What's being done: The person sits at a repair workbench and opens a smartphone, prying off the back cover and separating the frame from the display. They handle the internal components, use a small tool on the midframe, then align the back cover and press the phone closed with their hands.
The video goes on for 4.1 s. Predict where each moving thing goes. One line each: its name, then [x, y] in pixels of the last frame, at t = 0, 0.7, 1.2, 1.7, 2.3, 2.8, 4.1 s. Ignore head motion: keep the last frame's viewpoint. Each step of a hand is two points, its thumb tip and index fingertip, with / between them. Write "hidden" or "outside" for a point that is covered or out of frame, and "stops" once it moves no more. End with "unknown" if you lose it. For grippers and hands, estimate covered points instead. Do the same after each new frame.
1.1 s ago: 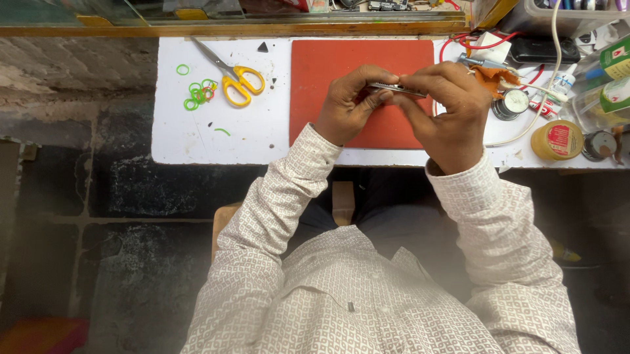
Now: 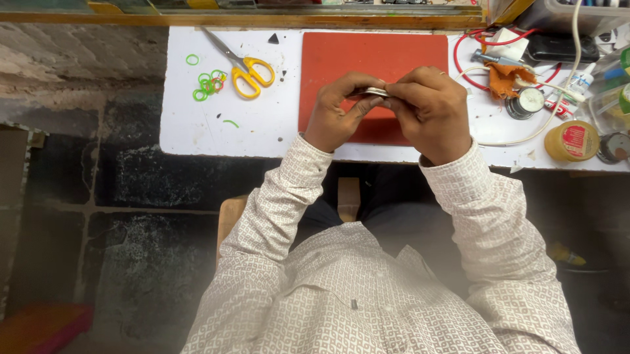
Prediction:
smartphone: [384, 93] [372, 98] [373, 100] [380, 101] [387, 103] [390, 104] [411, 97]
left hand: [379, 98]/[381, 83] [361, 100]/[360, 90] [371, 104]/[370, 94] [368, 100]/[367, 92] [366, 102]/[363, 93] [362, 101]/[360, 93] [391, 103]/[390, 90]
right hand: [385, 97]/[389, 88] [372, 100]/[373, 93] [382, 102]/[386, 96] [397, 106]/[403, 96] [414, 109]/[420, 101] [426, 110]/[432, 102] [418, 104]/[432, 89]

